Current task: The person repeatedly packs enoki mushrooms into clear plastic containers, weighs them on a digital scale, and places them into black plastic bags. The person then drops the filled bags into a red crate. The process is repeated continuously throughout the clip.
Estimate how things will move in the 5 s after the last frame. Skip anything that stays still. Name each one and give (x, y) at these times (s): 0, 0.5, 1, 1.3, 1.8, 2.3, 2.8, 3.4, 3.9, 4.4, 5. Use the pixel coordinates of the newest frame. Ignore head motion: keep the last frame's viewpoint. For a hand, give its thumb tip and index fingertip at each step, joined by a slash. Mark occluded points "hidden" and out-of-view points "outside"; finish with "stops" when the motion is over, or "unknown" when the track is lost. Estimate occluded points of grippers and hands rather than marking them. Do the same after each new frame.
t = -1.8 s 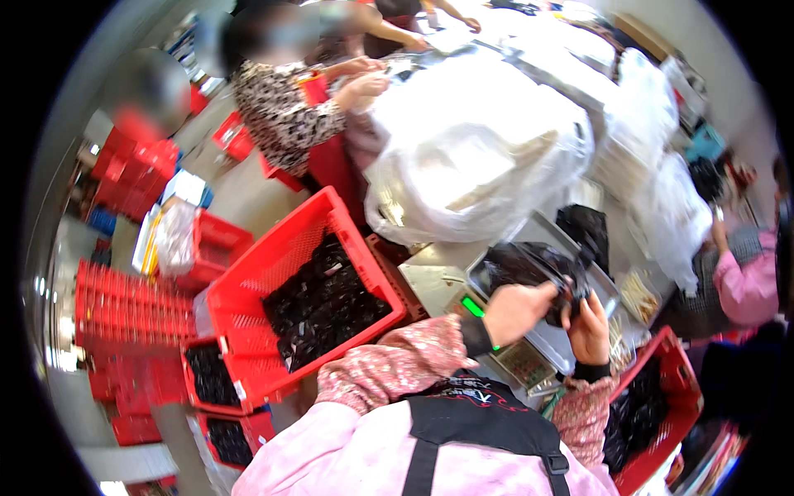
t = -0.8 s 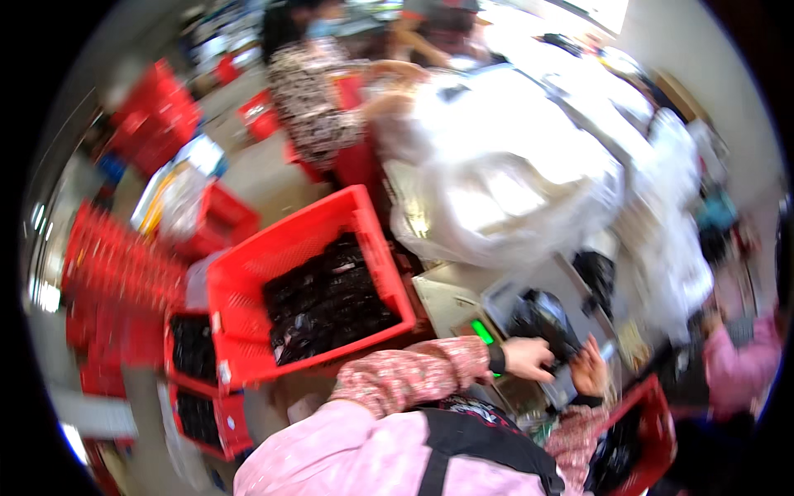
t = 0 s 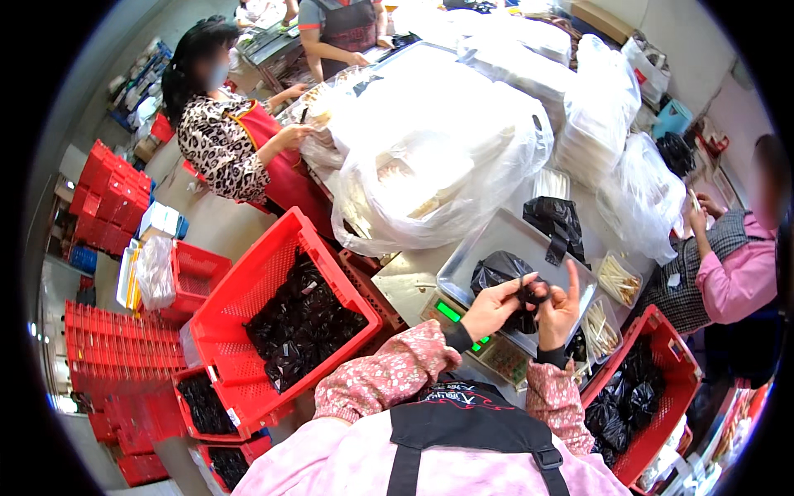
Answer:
black plastic bag: (505, 284) (503, 287) (502, 317) (423, 357) (285, 320) (305, 307) hidden hidden hidden hidden hidden
clear container of mushrooms: (419, 176) (419, 176) (419, 176) (419, 176) (419, 176) (419, 176) (450, 153) (455, 300) (490, 351) (478, 386) (482, 392)
left hand: (519, 303)/(534, 274) (511, 315)/(506, 320) (473, 307)/(473, 296) (418, 357)/(429, 334) (273, 334)/(274, 333) (305, 314)/(294, 310) (328, 251)/(326, 238) (453, 357)/(443, 252) (464, 317)/(501, 309) (475, 335)/(503, 345) (473, 339)/(507, 346)
right hand: (541, 289)/(572, 264) (542, 284)/(550, 258) (546, 307)/(540, 302) (449, 359)/(440, 365) (482, 302)/(474, 296) (515, 264)/(510, 265) (470, 174)/(472, 186) (479, 328)/(465, 317) (527, 289)/(525, 276) (465, 322)/(490, 322) (466, 348)/(508, 339)

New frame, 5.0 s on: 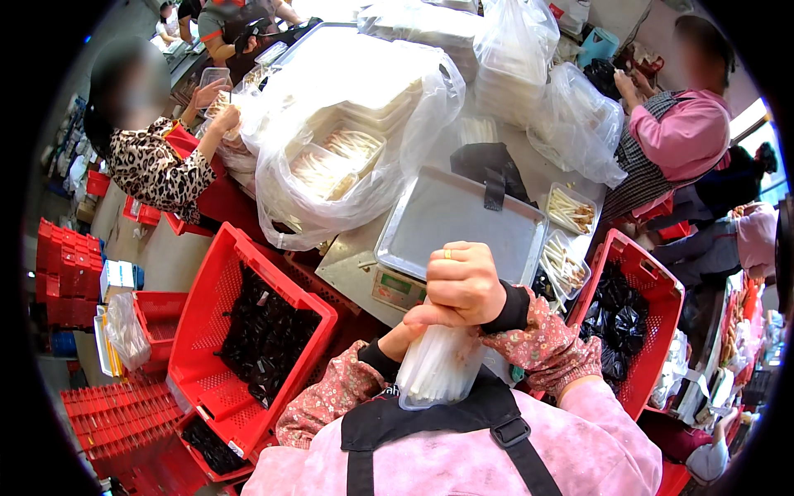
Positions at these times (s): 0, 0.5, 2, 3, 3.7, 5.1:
clear container of mushrooms: (440, 360) (444, 355) (433, 348) (430, 346) (427, 347) (445, 342)
left hand: (418, 306)/(462, 303) (420, 300)/(457, 299) (388, 303)/(448, 288) (396, 307)/(445, 289) (387, 313)/(440, 277) (449, 359)/(424, 290)
right hand: (407, 317)/(450, 297) (412, 303)/(449, 287) (417, 301)/(442, 290) (415, 335)/(459, 308) (449, 297)/(472, 298) (459, 361)/(478, 322)

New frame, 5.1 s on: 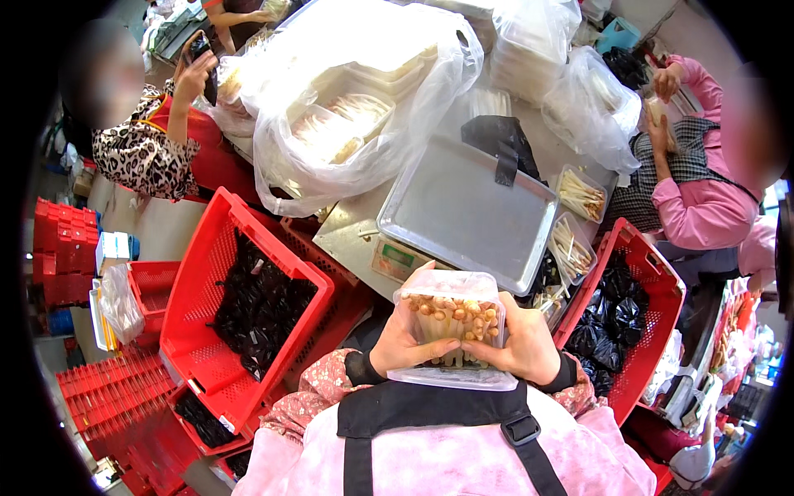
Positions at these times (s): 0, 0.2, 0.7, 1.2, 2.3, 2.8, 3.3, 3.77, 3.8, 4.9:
clear container of mushrooms: (452, 326) (449, 329) (452, 328) (464, 309) (460, 296) (465, 184) stops
black plastic bag with white label: (500, 144) (500, 144) (500, 144) (500, 144) (500, 144) (505, 133) (444, 198) (438, 205) (442, 203) (420, 275)
left hand: (453, 342)/(429, 267) (448, 339)/(428, 266) (445, 338)/(428, 271) (420, 280)/(447, 262) (436, 268)/(445, 252) (417, 192)/(418, 185) (435, 204)/(444, 196) (420, 243)/(424, 243) (422, 244)/(419, 234) (378, 252)/(379, 252)
right hand: (464, 346)/(486, 305) (460, 354)/(486, 306) (458, 353)/(478, 299) (491, 254)/(484, 236) (492, 230)/(476, 246) (493, 152)/(499, 151) (486, 270)/(471, 261) (466, 247)/(461, 241) (475, 243)/(470, 236) (513, 198)/(516, 206)

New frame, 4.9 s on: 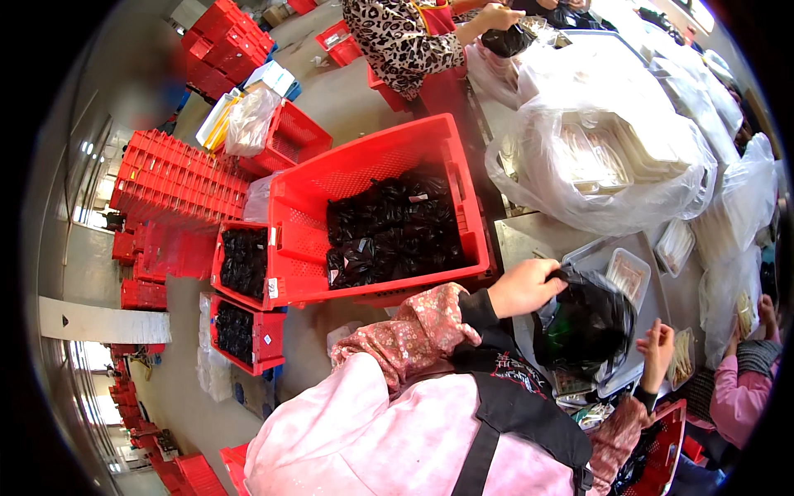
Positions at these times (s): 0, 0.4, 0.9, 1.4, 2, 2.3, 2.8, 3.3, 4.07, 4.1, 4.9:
clear container of mushrooms: (627, 278) (629, 315) (607, 360) (626, 300) (625, 330) (623, 345) hidden hidden hidden hidden hidden
black plastic bag with white label: (583, 325) (601, 237) (628, 302) (629, 296) (630, 321) (625, 346) (622, 363) (603, 337) (612, 347) (615, 349) (599, 339)
left hand: (568, 283)/(563, 282) (582, 230)/(578, 216) (599, 316)/(596, 317) (595, 305)/(595, 299) (608, 251)/(596, 264) (617, 294)/(630, 298) (602, 352)/(636, 353) (565, 341)/(566, 338) (598, 337)/(606, 335) (598, 340)/(604, 338) (587, 304)/(581, 291)
right hand: (654, 321)/(648, 329) (638, 338)/(634, 332) (624, 352)/(615, 345) (615, 322)/(632, 328) (666, 343)/(665, 344) (640, 381)/(643, 378) (622, 380)/(603, 389) (629, 363)/(630, 350) (629, 369)/(654, 355) (627, 369)/(651, 355) (654, 328)/(644, 331)

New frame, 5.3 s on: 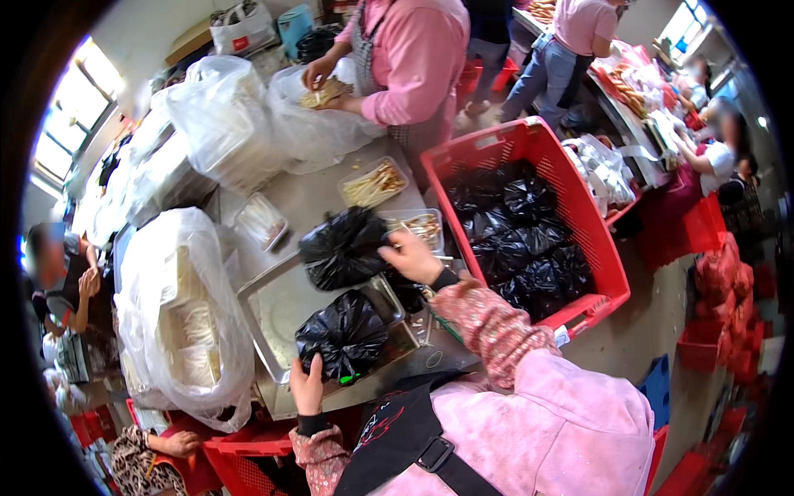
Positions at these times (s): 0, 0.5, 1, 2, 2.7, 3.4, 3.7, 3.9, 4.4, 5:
black plastic bag with white label: (341, 335) (333, 344) (321, 378) outside (322, 491) outside stops
knotted black plastic bag: (346, 248) (531, 169) (516, 187) hidden hidden hidden hidden hidden hidden hidden
clear container of mushrooms: (197, 325) (197, 325) (197, 325) (197, 325) (197, 325) (204, 319) (256, 302) (264, 347) (285, 389) (305, 395)
left hand: (317, 355)/(313, 361) (304, 373)/(301, 366) (299, 412)/(296, 405) outside (326, 479)/(322, 489) outside (254, 429)/(242, 409) (236, 415)/(224, 373) (258, 431)/(249, 390) (274, 411)/(276, 381)
right hand: (383, 250)/(395, 249) (550, 173)/(556, 174) (496, 192)/(505, 173) (480, 162)/(488, 148) (406, 228)/(407, 220) (217, 290)/(220, 287) (298, 287)/(287, 282) (321, 302)/(317, 311) (311, 349)/(307, 350) (327, 364)/(334, 366)

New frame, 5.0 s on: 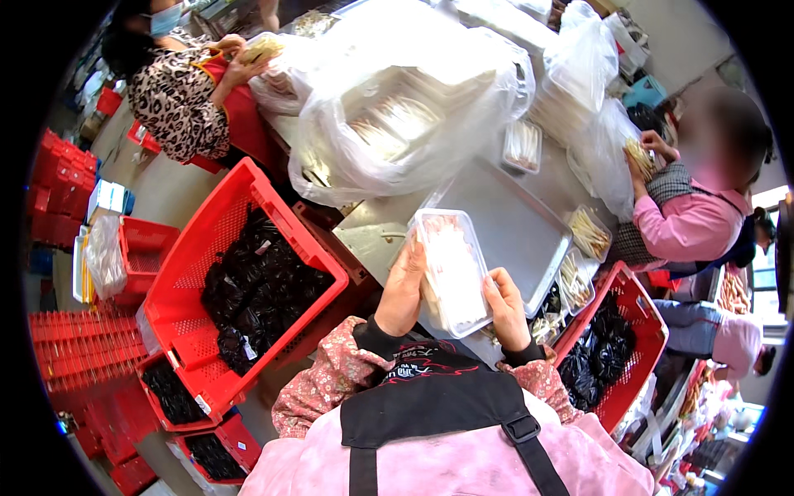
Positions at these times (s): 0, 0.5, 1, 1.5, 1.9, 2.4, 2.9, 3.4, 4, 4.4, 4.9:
clear container of mushrooms: (452, 272) (487, 246) (466, 257) (414, 256) (428, 266) (477, 276) (487, 301) (509, 265) (514, 241) (530, 217) (530, 217)
left hand: (416, 246)/(438, 233) (431, 254)/(438, 243) (423, 247)/(430, 239) (404, 254)/(445, 253) (413, 261)/(441, 258) (446, 292)/(429, 238) (459, 315)/(459, 282) (434, 287)/(422, 248) (460, 263)/(440, 226) (425, 256)/(425, 237) (387, 186)/(390, 176)
right hand: (486, 278)/(483, 284) (500, 276)/(480, 273) (490, 277)/(486, 285) (511, 263)/(500, 286) (508, 271)/(499, 290) (489, 289)/(488, 254) (485, 301)/(491, 271) (514, 265)/(512, 246) (522, 246)/(512, 244) (525, 192)/(537, 178) (447, 149)/(451, 140)

